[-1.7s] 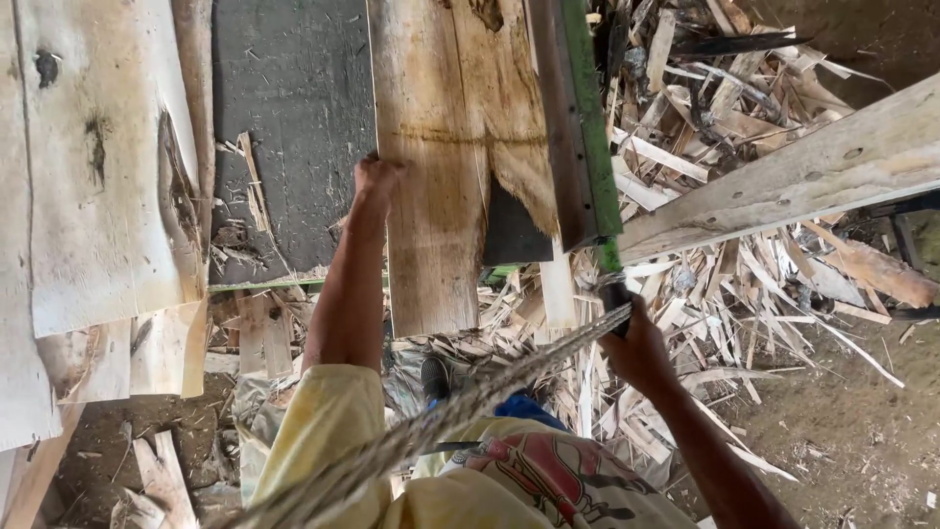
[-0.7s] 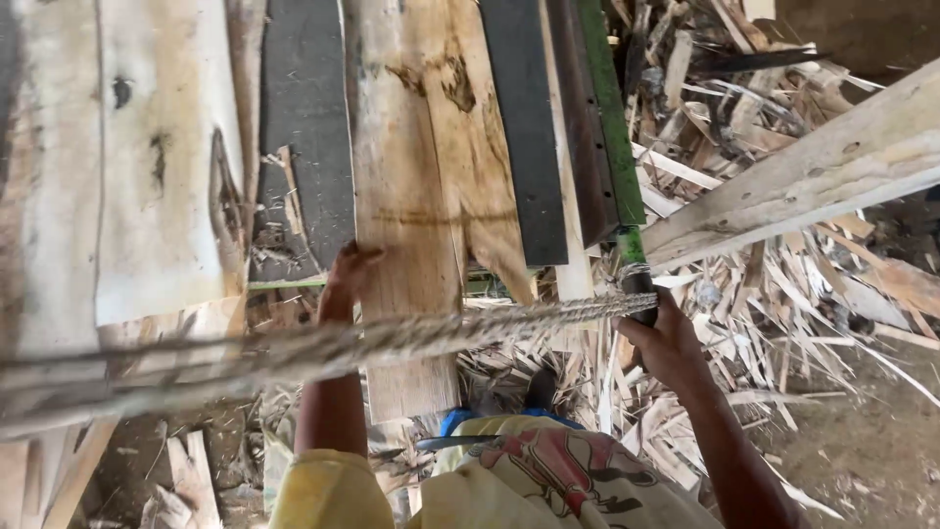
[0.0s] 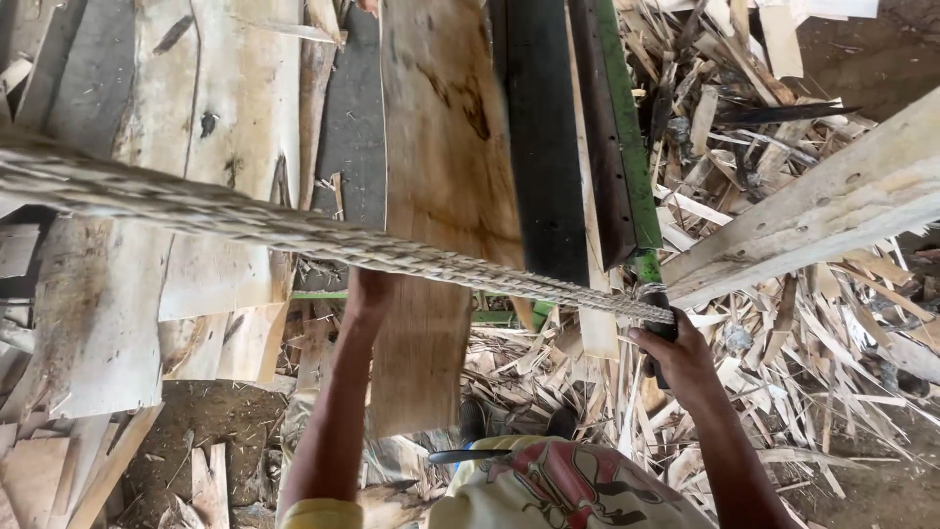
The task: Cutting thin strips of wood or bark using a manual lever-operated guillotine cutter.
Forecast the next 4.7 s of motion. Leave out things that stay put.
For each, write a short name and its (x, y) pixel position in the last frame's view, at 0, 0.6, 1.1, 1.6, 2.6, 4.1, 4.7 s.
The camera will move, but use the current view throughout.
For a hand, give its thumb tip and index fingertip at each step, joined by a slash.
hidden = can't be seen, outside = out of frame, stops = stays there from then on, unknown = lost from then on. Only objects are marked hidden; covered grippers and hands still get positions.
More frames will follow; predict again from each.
green guillotine blade lever with black handle: (624, 162) (630, 168) (628, 170) (634, 169) (622, 166) (617, 187) (621, 180)
wide knotted veneer sheet with split end: (441, 191) (486, 194) (484, 196) (513, 208) (522, 197) (528, 179) (502, 173)
left hand: (372, 253)/(396, 240) (495, 299)/(475, 283) (496, 325)/(491, 318) (533, 355)/(525, 341) (544, 305)/(541, 301) (555, 239)/(542, 233) (523, 276)/(510, 275)
right hand: (632, 331)/(644, 318) (657, 322)/(650, 311) (647, 319)/(645, 305) (639, 322)/(646, 308) (636, 321)/(646, 289) (635, 339)/(648, 316) (636, 344)/(646, 328)

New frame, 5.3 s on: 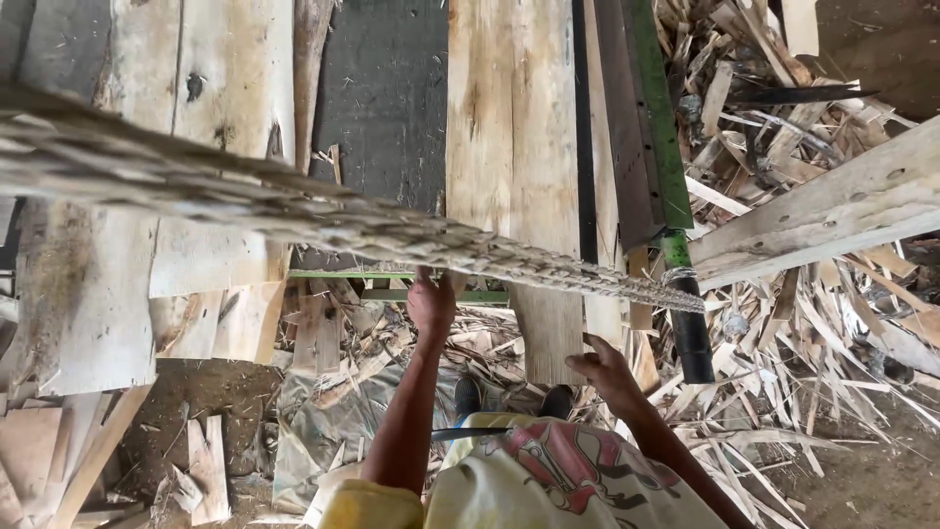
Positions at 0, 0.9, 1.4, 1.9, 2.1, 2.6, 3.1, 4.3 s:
green guillotine blade lever with black handle: (656, 154) (656, 154) (656, 154) (656, 154) (656, 154) (656, 154) (656, 154) (645, 188)
wide knotted veneer sheet with split end: (514, 162) (541, 198) (532, 194) (505, 186) (504, 149) (485, 170) (478, 170) (395, 226)
left hand: (444, 267)/(431, 266) (462, 245)/(465, 252) (480, 205)/(480, 207) (517, 150)/(504, 146) (531, 162)/(500, 140) (469, 208)/(467, 189) (473, 187)/(472, 184) (440, 285)/(451, 286)
right hand: (570, 359)/(583, 337) (609, 377)/(600, 360) (592, 382)/(591, 367) (561, 367)/(552, 341) (608, 390)/(576, 357) (608, 421)/(601, 415) (641, 401)/(637, 411) (643, 316)/(663, 278)

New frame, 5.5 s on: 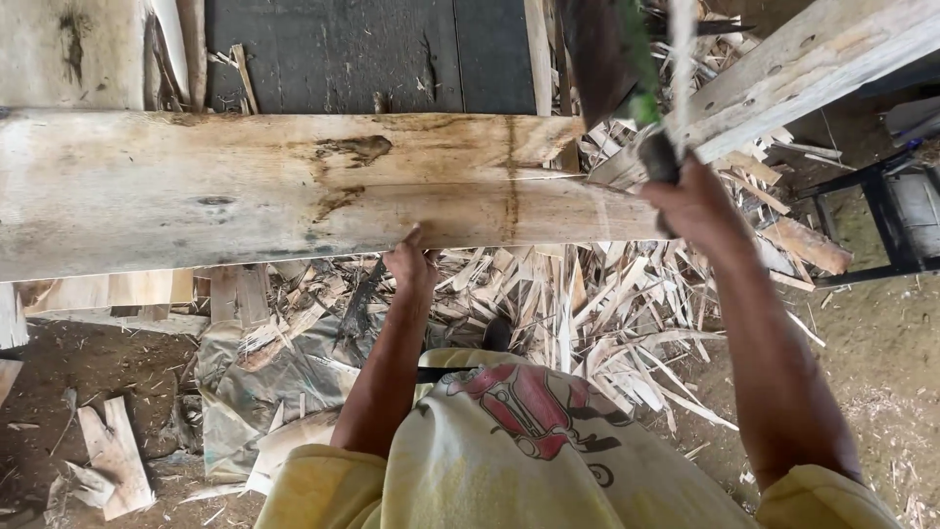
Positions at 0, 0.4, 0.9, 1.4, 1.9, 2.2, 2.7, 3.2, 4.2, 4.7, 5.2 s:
green guillotine blade lever with black handle: (624, 66) (569, 104) (613, 37) stops
wide knotted veneer sheet with split end: (316, 184) (310, 216) (274, 206) (262, 195) (404, 6) (386, 8) (385, 16) (360, 23) (371, 24) (294, 97) (193, 217)
left hand: (416, 224)/(409, 239) (420, 239)/(417, 238) (390, 250)/(376, 245) (402, 267)/(409, 251) (395, 148)/(389, 161) (408, 236)/(404, 234) (397, 233)/(397, 225) (344, 202)/(341, 188) (367, 194)/(354, 172) (203, 360)/(186, 326) (151, 315)/(147, 276)
right hand: (636, 196)/(659, 165) (568, 252)/(589, 241) (647, 215)/(618, 203) (590, 327)/(593, 319) (477, 263)/(474, 256) (433, 265)/(431, 247) (436, 273)/(429, 244) (412, 285)/(395, 273) (438, 254)/(422, 245) (427, 175)/(449, 117) (195, 224)/(211, 197)

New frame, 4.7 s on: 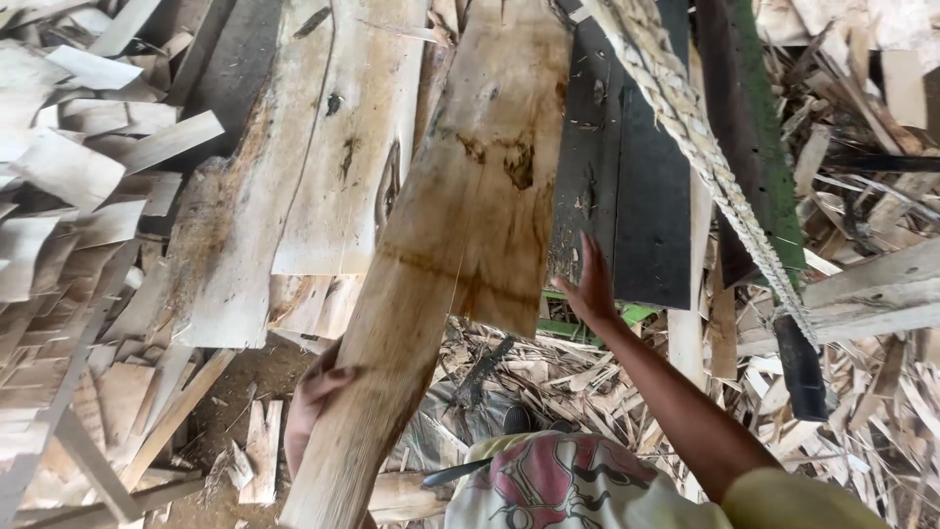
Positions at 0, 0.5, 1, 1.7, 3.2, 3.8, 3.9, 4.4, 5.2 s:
green guillotine blade lever with black handle: (759, 184) (759, 184) (759, 184) (759, 184) (759, 184) (759, 184) (744, 206) (745, 205) (730, 218)
wide knotted veneer sheet with split end: (463, 213) (375, 286) (281, 224) (490, 126) (643, 230) (628, 206) (621, 201) (621, 192) (616, 205)
left hand: (354, 393)/(351, 365) (329, 349)/(334, 319) (145, 284)/(179, 269) (441, 263)/(442, 266) (568, 319)/(568, 311) (568, 319)/(554, 293) (567, 322)/(551, 296) (573, 289)/(562, 268) (577, 276)/(567, 259)
right hand: (554, 277)/(582, 232) (377, 293)/(392, 277) (448, 164)/(450, 138) (558, 143)/(562, 147) (719, 350)/(719, 345) (801, 382)/(767, 364) (764, 390)/(757, 348) (743, 386)/(755, 350) (718, 388)/(740, 366)

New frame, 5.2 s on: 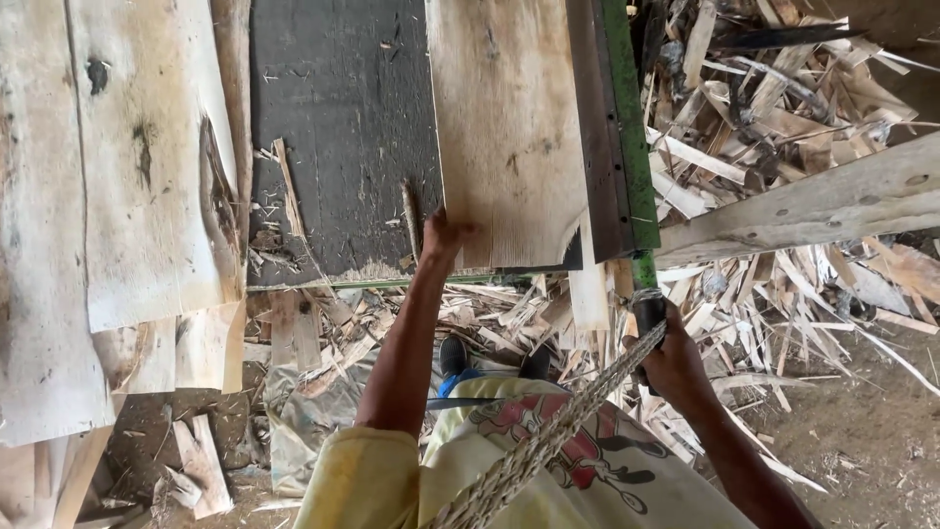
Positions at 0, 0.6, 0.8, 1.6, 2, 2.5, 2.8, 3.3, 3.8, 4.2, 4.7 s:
green guillotine blade lever with black handle: (623, 162) (612, 134) (614, 134) (626, 143) stops
wide knotted veneer sheet with split end: (507, 132) (505, 114) (496, 110) (510, 118) (456, 166) (235, 224) outside hidden hidden hidden hidden
left hand: (478, 225)/(465, 205) (475, 223)/(467, 206) (465, 232)/(460, 217) (452, 273)/(461, 267) (440, 308)/(429, 285) (308, 391)/(296, 370) outside (182, 422)/(192, 401) (320, 363)/(327, 340) (470, 409)/(479, 380) (457, 421)/(455, 394)
right hand: (626, 338)/(647, 308) (604, 331)/(620, 316) (617, 333)/(631, 315) (578, 357)/(566, 342) (524, 357)/(521, 333) (444, 336)/(438, 319) (169, 320)/(192, 275) (167, 445)/(167, 434) (379, 395)/(379, 386) (458, 401)/(450, 388) (575, 321)/(622, 297)

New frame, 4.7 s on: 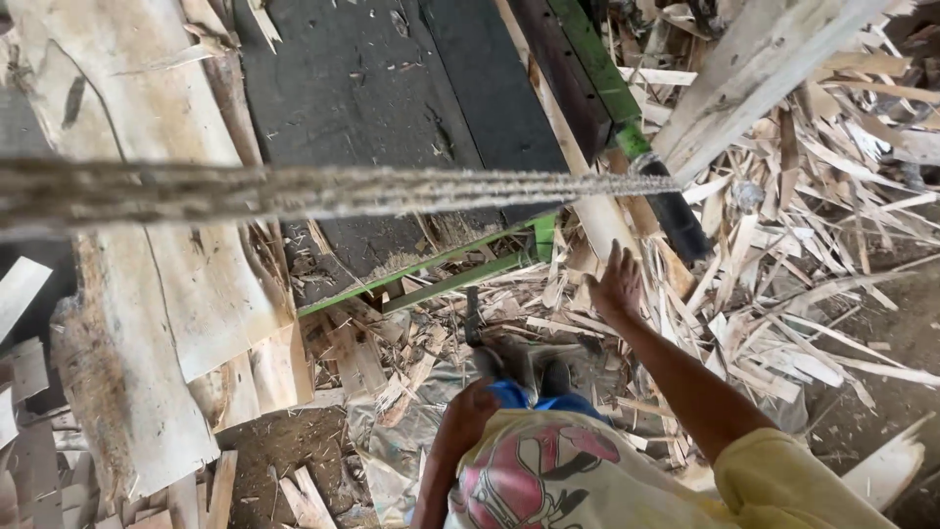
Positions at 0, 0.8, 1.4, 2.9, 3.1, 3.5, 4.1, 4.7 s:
green guillotine blade lever with black handle: (595, 85) (595, 85) (595, 85) (595, 85) (595, 85) (595, 85) (595, 85) (561, 56)
narrow pale veneer strip with ragged edge: (566, 147) (560, 113) (558, 87) outside outside outside (429, 110) (437, 109)
left hand: (498, 402)/(490, 379) (515, 341)/(517, 328) (557, 326)/(549, 319) (522, 273)/(517, 262) (515, 260)/(509, 249) (509, 127)/(508, 120) (446, 258)/(441, 238) (453, 260)/(465, 241)
right hand: (582, 281)/(615, 243) (587, 249)/(608, 234) (599, 222)/(609, 234) (628, 117)/(629, 114) (660, 69)/(652, 43) outside (649, 138)/(646, 121) (658, 220)/(641, 195)

